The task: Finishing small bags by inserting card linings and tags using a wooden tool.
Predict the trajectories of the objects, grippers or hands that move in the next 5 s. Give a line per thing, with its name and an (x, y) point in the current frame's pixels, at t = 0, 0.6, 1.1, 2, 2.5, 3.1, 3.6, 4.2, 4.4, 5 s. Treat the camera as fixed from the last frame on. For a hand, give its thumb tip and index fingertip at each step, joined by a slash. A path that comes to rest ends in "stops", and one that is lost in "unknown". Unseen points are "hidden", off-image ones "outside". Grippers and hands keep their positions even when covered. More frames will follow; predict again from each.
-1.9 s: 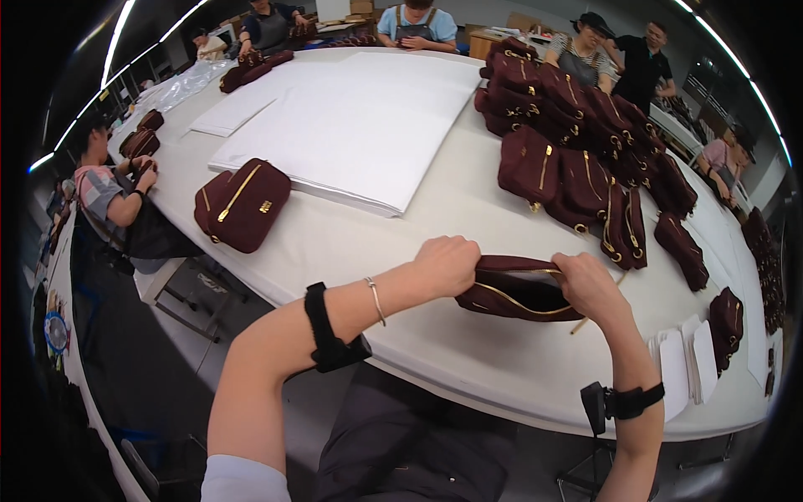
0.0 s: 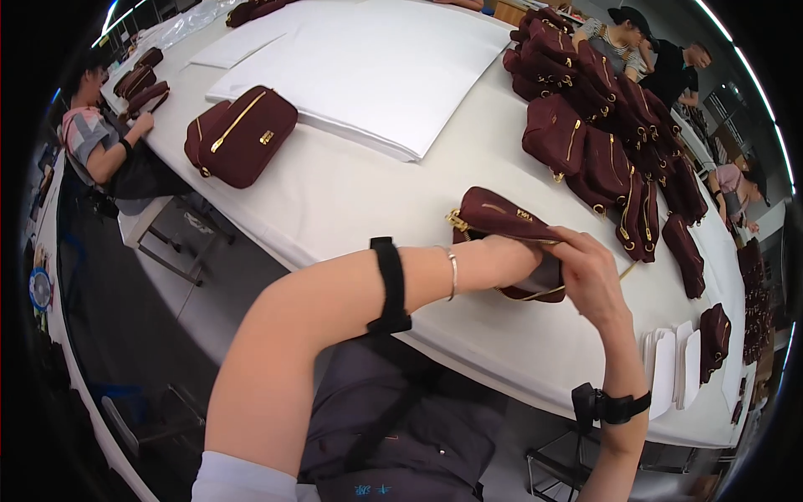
burgundy zippered bag: (512, 238) (535, 234) (522, 244) (504, 254) (504, 255) (504, 253) (503, 254) stops
left hand: (516, 270)/(514, 266) (548, 252)/(548, 246) (551, 268)/(554, 258) (539, 281)/(548, 267) (535, 281)/(546, 267) (538, 290)/(547, 267) (534, 287)/(540, 269) (535, 288)/(545, 270) (533, 287)/(543, 268) (536, 296)/(542, 273)
right hand: (568, 258)/(550, 244) (593, 245)/(596, 238) (570, 263)/(573, 249) (547, 274)/(567, 259) (543, 275)/(564, 259) (544, 275)/(563, 260) (544, 274)/(559, 266) (542, 277)/(564, 267) (545, 270)/(555, 264) (543, 275)/(565, 269)

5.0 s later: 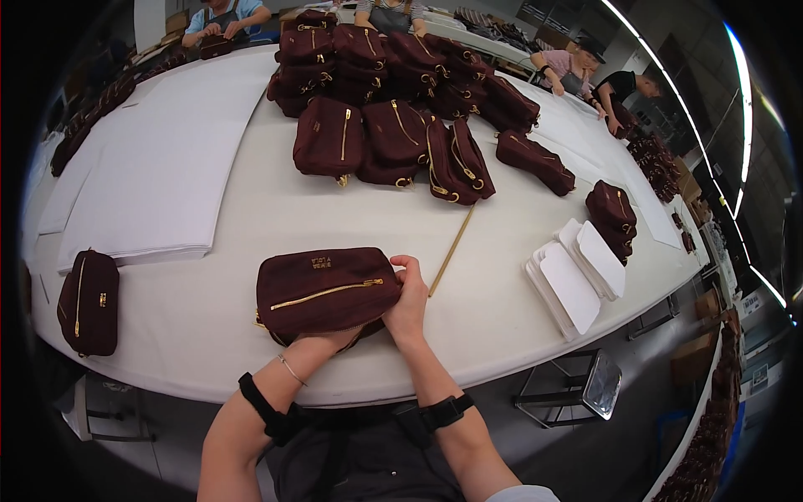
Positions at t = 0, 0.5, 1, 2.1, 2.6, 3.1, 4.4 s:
thin wooden stick: (450, 252) (450, 252) (450, 252) (450, 252) (517, 290) (413, 336) (443, 336)
right hand: (375, 282)/(393, 264) (380, 283)/(396, 262) (383, 285)/(396, 254) (464, 261)/(443, 242) (582, 287)/(589, 287) (437, 320)/(447, 326) (462, 309)/(462, 318)

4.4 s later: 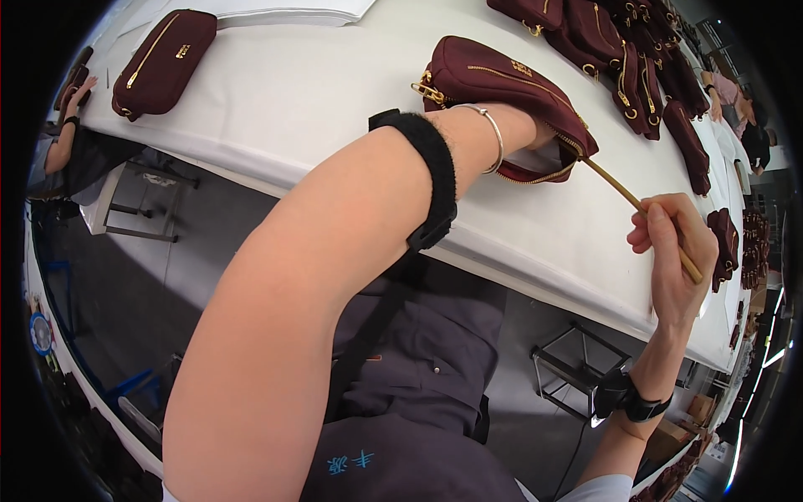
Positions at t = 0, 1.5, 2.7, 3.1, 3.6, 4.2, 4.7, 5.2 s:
burgundy zippered bag: hidden (510, 94) (512, 100) (508, 112) (509, 116) (505, 118) (508, 106) (508, 91)
thin wooden stick: (644, 213) (622, 184) (620, 179) (636, 196) (645, 209) (657, 212) (603, 161) (601, 112)
right hand: (658, 203)/(646, 214) (617, 162)/(621, 185) (604, 151)/(609, 171) (622, 168)/(628, 189) (633, 185)/(637, 204) (655, 199)/(659, 217) (576, 157)/(594, 146) (591, 124)/(590, 114)

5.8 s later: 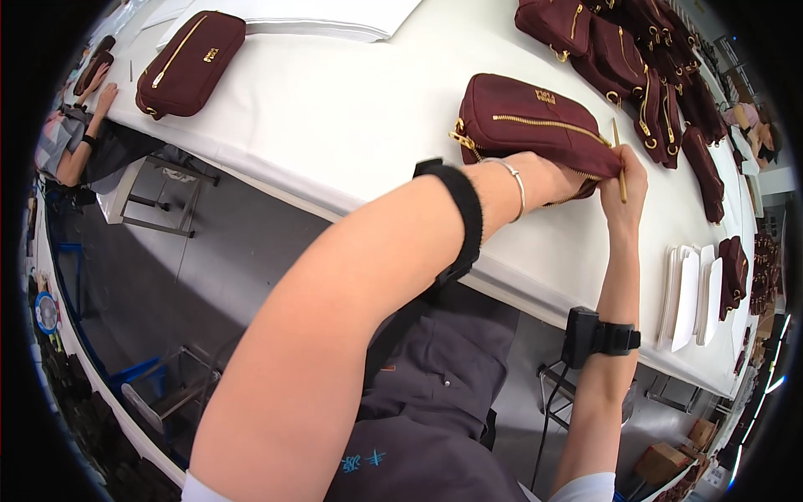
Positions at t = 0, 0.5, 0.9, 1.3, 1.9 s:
burgundy zippered bag: (536, 129) (533, 135) (533, 132) (532, 122) (519, 114)
thin wooden stick: (620, 161) (616, 167) (619, 163) (624, 152) (614, 139)
left hand: (591, 176)/(587, 173) (589, 172)/(579, 173) (582, 184)/(568, 187) (530, 181)/(533, 179) (463, 155)/(477, 149)
right hand: (606, 162)/(605, 161) (599, 176)/(601, 167) (605, 171)/(606, 163) (605, 154)/(609, 153) (590, 148)/(605, 143)

